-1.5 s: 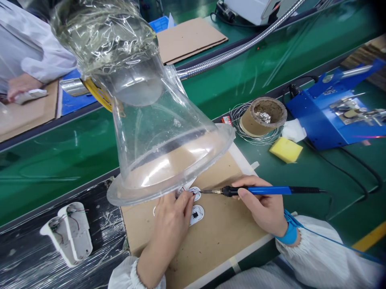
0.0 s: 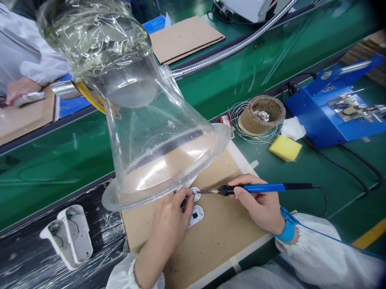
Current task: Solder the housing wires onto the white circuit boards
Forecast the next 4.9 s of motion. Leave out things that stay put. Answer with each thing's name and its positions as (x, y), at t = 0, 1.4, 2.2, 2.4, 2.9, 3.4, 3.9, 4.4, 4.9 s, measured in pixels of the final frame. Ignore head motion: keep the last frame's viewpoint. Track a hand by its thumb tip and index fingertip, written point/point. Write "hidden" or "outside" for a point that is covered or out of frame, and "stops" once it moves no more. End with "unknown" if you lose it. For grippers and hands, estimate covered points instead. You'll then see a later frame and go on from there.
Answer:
blue soldering iron: (256, 189) (268, 200) (265, 202) (268, 202) (271, 196) (269, 191) (264, 194) (262, 195) (266, 195)
white plastic housing with wires: (184, 183) (193, 178) (196, 176) stops
right hand: (233, 186)/(230, 186) (242, 196)/(239, 196) (240, 199)/(237, 198) (242, 198)/(239, 197) (247, 190)/(243, 191) (246, 187)/(243, 188) (240, 190)/(237, 191) (237, 191)/(234, 192) (241, 190)/(238, 191)

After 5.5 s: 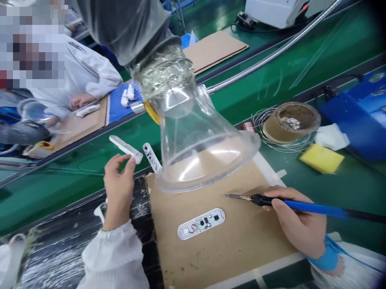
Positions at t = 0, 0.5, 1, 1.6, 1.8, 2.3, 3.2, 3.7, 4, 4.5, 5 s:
blue soldering iron: (305, 207) (296, 206) (270, 197) (275, 195) (276, 195) (293, 196) (280, 204) (281, 205) (284, 205) (281, 205) (279, 205)
white plastic housing with wires: (126, 149) (105, 163) (105, 163) (105, 163) (105, 163) (105, 163) (105, 163) (105, 163) (105, 163) hidden hidden
white oval circuit board: (152, 158) (125, 157) stops
white plastic housing with wires: (122, 218) (118, 222) (215, 202) (236, 194) (237, 195) (219, 202) (206, 184) stops
white oval circuit board: (201, 224) (201, 224) (201, 224) (201, 224) (201, 224) (201, 224) (207, 203) stops
left hand: (132, 160)/(131, 158) (118, 200)/(120, 202) (191, 192)/(192, 194) (224, 197)/(231, 198) (223, 198)/(228, 206) (210, 217)/(220, 216) (203, 202)/(208, 204) stops
right hand: (269, 197)/(266, 197) (271, 198)/(267, 199) (247, 190)/(241, 175) (248, 187)/(242, 175) (250, 185)/(243, 175) (263, 187)/(261, 172) (253, 200)/(248, 196) (255, 201)/(250, 198) (257, 201)/(252, 198) (254, 201)/(249, 198) (252, 202)/(247, 199)

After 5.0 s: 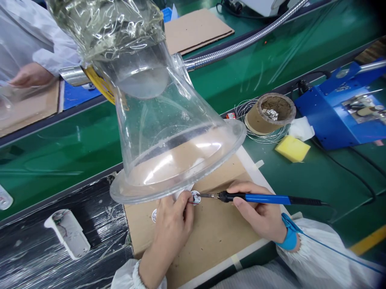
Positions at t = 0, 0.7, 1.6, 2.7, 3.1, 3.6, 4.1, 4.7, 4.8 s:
blue soldering iron: (258, 198) (259, 198) (263, 197) (265, 197) (260, 199) (265, 198) (265, 195) (267, 200) (266, 201)
white plastic housing with wires: (186, 183) (186, 184) (187, 183) (194, 182) stops
right hand: (233, 197)/(229, 194) (234, 195)/(229, 192) (237, 194)/(233, 191) (239, 195)/(234, 193) (235, 198)/(231, 195) (238, 196)/(234, 195) (240, 192)/(235, 190) (241, 197)/(236, 196) (240, 199)/(236, 198)

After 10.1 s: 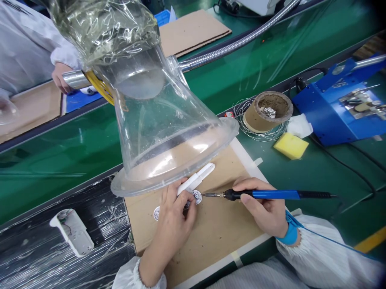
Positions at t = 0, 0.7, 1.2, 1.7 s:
blue soldering iron: (265, 194) (260, 182) (229, 170) (228, 163)
white plastic housing with wires: (195, 178) (192, 180) (166, 179) (166, 182)
white oval circuit board: (191, 200) (187, 202) (166, 204) (165, 206)
left hand: (188, 199)/(194, 202) (186, 199)/(191, 203) (163, 201)/(166, 207) (163, 202)/(165, 209)
right hand: (241, 192)/(235, 191) (248, 181)/(242, 182) (227, 163)/(226, 173) (222, 162)/(220, 166)

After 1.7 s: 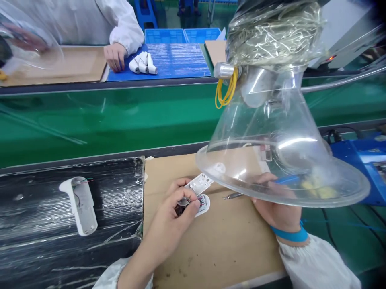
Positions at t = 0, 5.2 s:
blue soldering iron: (274, 184) outside
right hand: (267, 181)/(261, 184) (381, 151)/(362, 151)

